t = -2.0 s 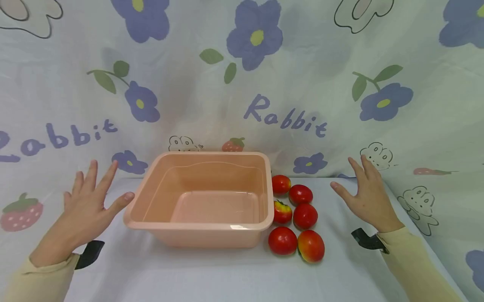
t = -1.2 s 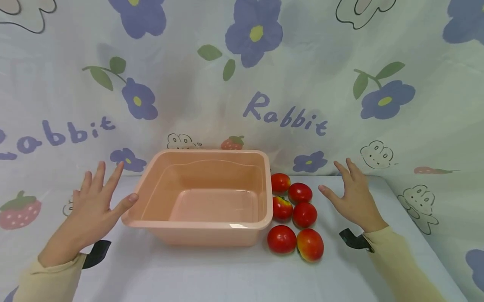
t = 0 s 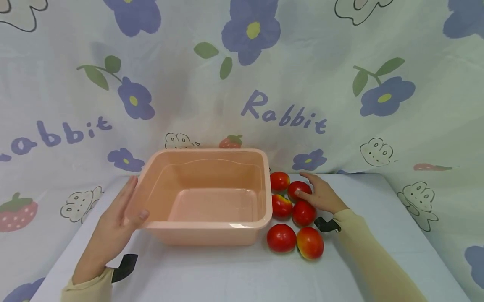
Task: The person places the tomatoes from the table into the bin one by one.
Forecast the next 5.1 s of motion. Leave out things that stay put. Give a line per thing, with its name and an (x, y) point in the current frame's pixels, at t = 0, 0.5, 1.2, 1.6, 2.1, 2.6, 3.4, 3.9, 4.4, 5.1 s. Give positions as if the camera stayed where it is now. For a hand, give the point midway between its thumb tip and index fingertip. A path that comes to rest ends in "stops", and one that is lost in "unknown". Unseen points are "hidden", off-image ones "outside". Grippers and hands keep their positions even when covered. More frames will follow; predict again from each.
red tomato with yellow top: (299, 191) (299, 191) (303, 186) (300, 182) (297, 178) (291, 177) (272, 180) (257, 189) (243, 201) (245, 196)
right hand: (291, 184) (288, 188) (293, 181) (292, 178) (289, 175) (284, 173) (264, 179) (248, 189) (232, 203) (231, 203)

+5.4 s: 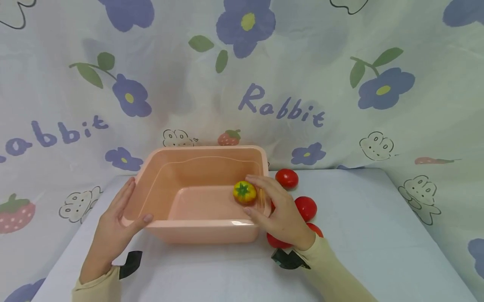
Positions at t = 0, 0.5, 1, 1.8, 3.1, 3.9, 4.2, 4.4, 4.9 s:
red tomato: (287, 179) (287, 179) (287, 179) (287, 179) (287, 181) (286, 173) (285, 170) (285, 168) (285, 166)
right hand: (237, 196) (261, 176) (278, 165) (287, 169) (281, 181) (281, 172) (281, 169) (281, 168) (281, 165)

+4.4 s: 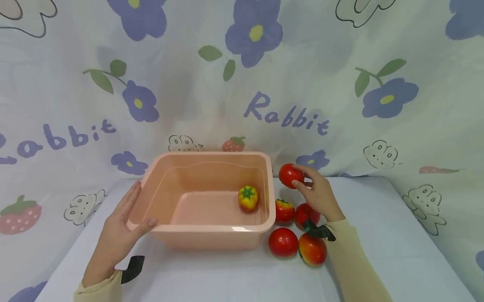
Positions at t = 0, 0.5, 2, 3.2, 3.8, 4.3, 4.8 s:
red tomato: (291, 175) (291, 173) (274, 177) (250, 199) (244, 220) stops
right hand: (285, 175) (285, 172) (268, 183) (242, 204) (259, 190) (274, 180) (275, 184)

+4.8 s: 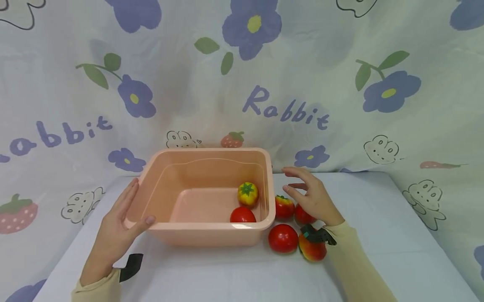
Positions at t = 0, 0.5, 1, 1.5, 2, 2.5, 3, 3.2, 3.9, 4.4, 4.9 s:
red tomato with yellow top: (284, 207) (284, 207) (284, 207) (284, 206) (284, 205) (284, 200) (285, 195) (285, 193) (289, 183) (293, 175) (282, 179)
right hand: (275, 180) (275, 185) (270, 200) (269, 207) (268, 208) (269, 203) (272, 197) (272, 195) (277, 184) (282, 176) (274, 181)

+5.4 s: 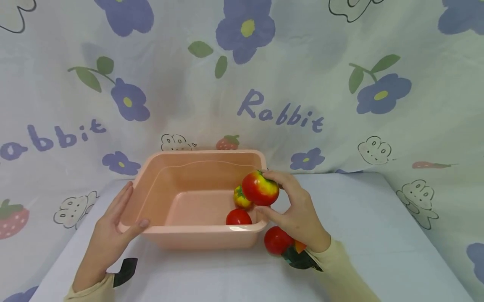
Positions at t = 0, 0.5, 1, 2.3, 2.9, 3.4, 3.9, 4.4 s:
red tomato with yellow top: (260, 188) (250, 194) (246, 202) (244, 218) stops
right hand: (251, 193) (240, 199) (238, 201) (283, 188) (291, 196) (290, 208) (291, 213) (291, 209)

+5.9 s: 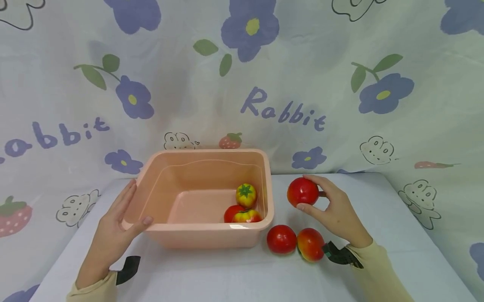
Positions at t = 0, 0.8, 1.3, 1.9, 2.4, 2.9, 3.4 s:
red tomato with yellow top: (302, 193) (290, 181) (268, 173) (246, 172) (187, 194) stops
right hand: (292, 192) (280, 181) (258, 175) (236, 174) (229, 176) (251, 175) (266, 184)

